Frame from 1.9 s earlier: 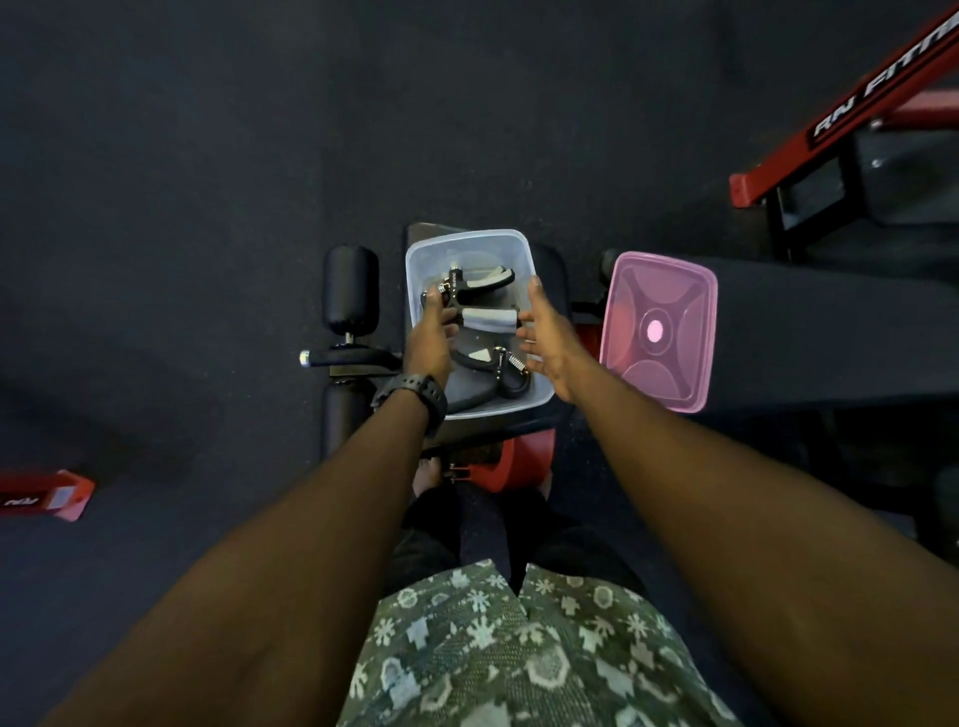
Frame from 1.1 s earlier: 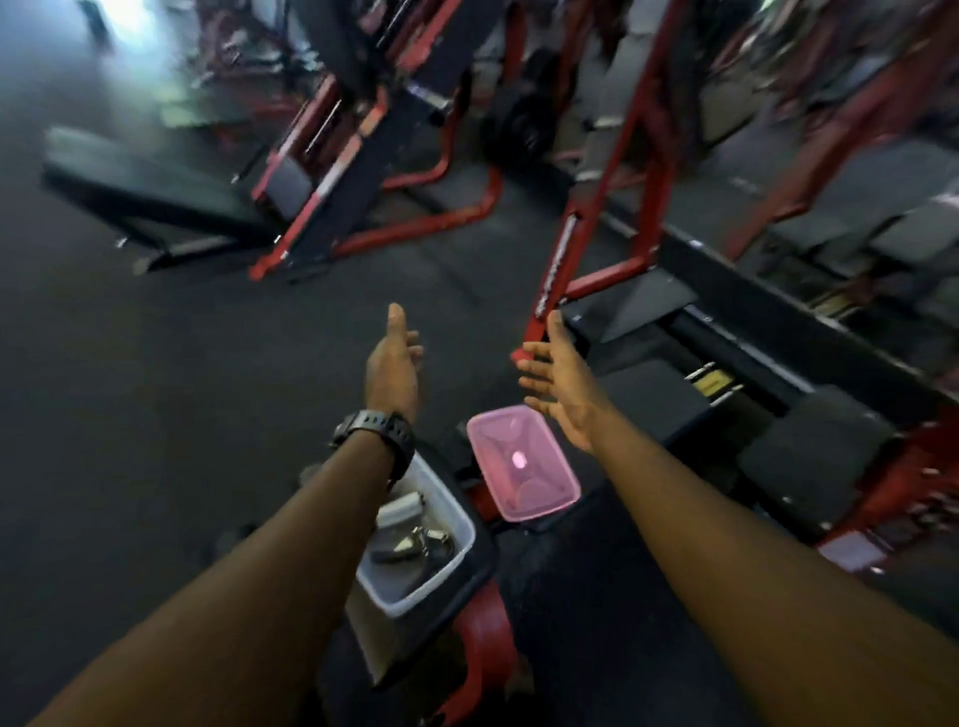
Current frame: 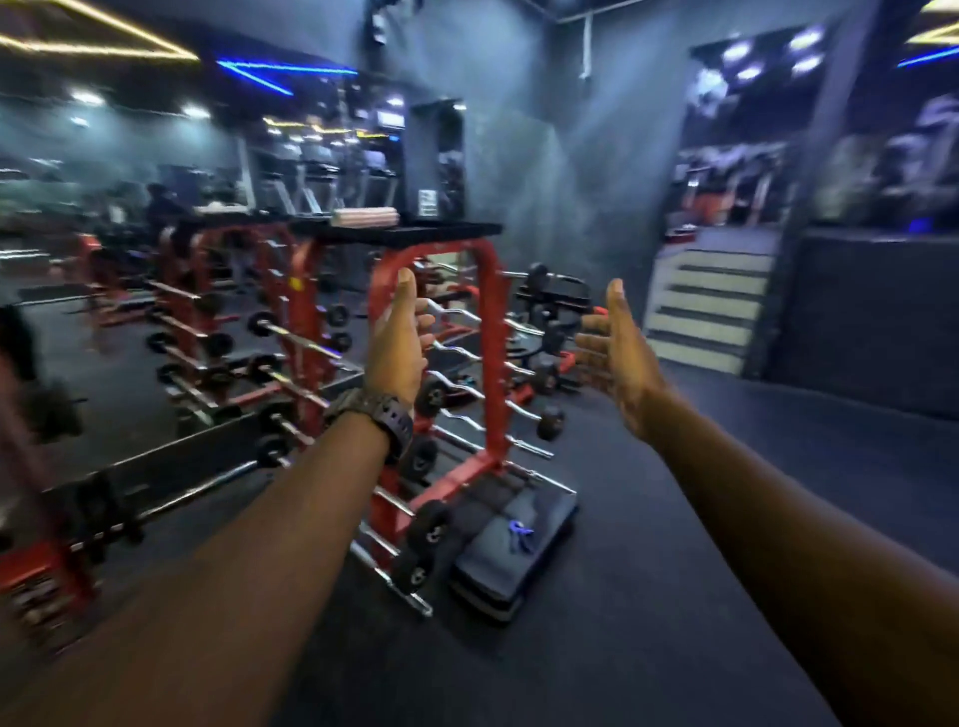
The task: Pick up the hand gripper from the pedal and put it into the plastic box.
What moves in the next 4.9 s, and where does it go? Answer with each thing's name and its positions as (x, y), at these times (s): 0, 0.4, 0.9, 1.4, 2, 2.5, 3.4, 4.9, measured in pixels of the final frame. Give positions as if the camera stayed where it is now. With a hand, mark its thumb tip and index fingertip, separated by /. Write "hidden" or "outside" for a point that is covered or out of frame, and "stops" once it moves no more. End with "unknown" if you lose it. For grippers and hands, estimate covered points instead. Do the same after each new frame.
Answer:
blue hand gripper: (520, 534) (520, 534) (520, 534) (520, 534) (520, 534) (520, 534) (519, 529) (458, 220)
left hand: (411, 280)/(445, 306) (482, 362)/(507, 386) (445, 475)/(466, 493) (518, 453)/(525, 469) (539, 402)/(544, 421) (522, 431)/(528, 442) (530, 539)/(511, 536) (475, 215)/(464, 227)
right hand: (616, 294)/(579, 337) (678, 404)/(645, 432) (586, 534)/(561, 565) (606, 483)/(590, 511) (590, 426)/(585, 451) (559, 441)/(555, 462) (537, 502)/(531, 526) (497, 201)/(471, 219)

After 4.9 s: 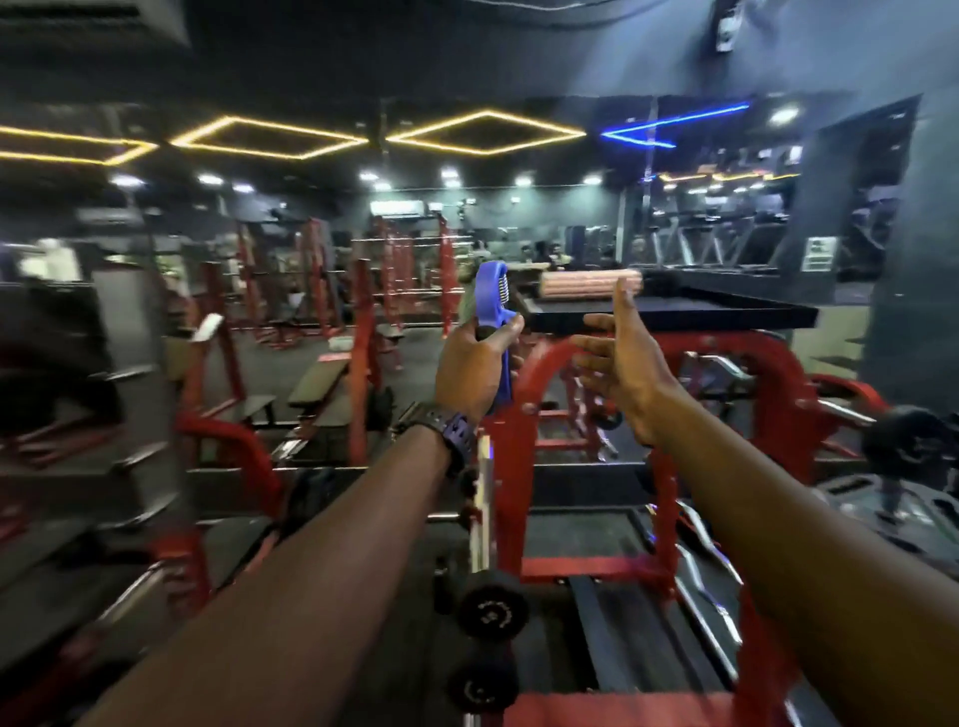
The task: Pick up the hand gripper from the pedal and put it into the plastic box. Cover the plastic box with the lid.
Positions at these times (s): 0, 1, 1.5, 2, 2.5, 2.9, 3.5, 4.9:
blue hand gripper: (493, 322) hidden hidden hidden outside outside outside outside
right hand: (621, 280)/(574, 318) outside unknown

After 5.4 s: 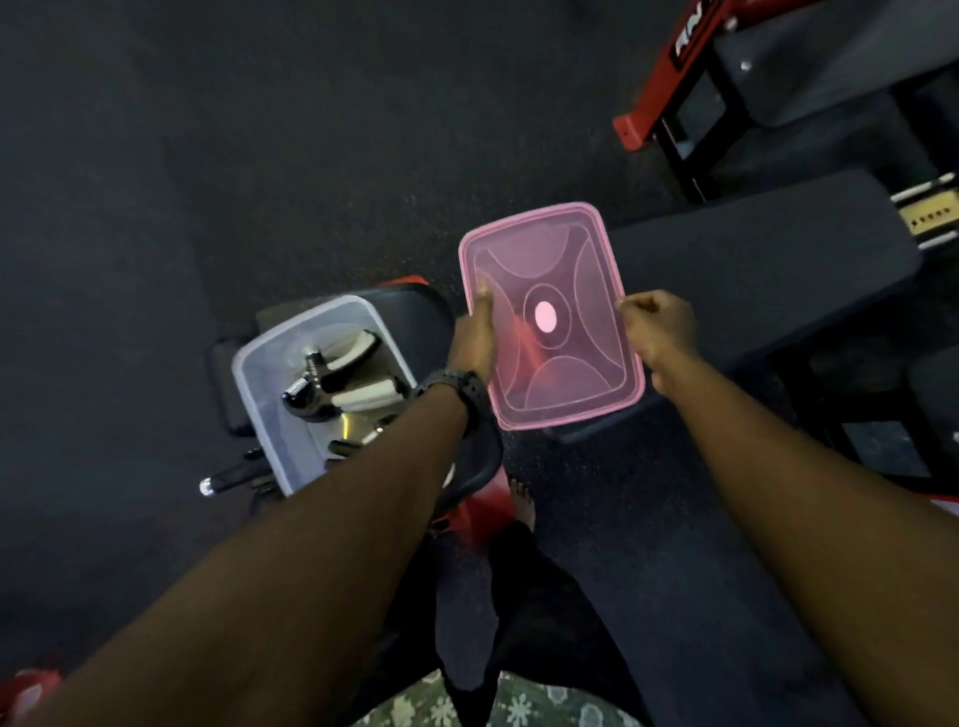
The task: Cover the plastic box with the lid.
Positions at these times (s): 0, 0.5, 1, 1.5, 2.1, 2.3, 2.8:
pink plastic lid: (548, 316) (299, 411) (335, 431) (349, 413) stops
left hand: (487, 283)/(505, 317) (269, 386)/(321, 389) (260, 436)/(263, 427) (289, 406)/(275, 405) (302, 420)/(262, 415) (317, 438)/(263, 427) (330, 375)/(306, 322)
right hand: (623, 306)/(619, 307) (241, 455)/(251, 439) (369, 417)/(400, 374) (382, 399)/(408, 351) (404, 418)/(425, 376) (407, 431)/(428, 383) (333, 376)/(344, 315)

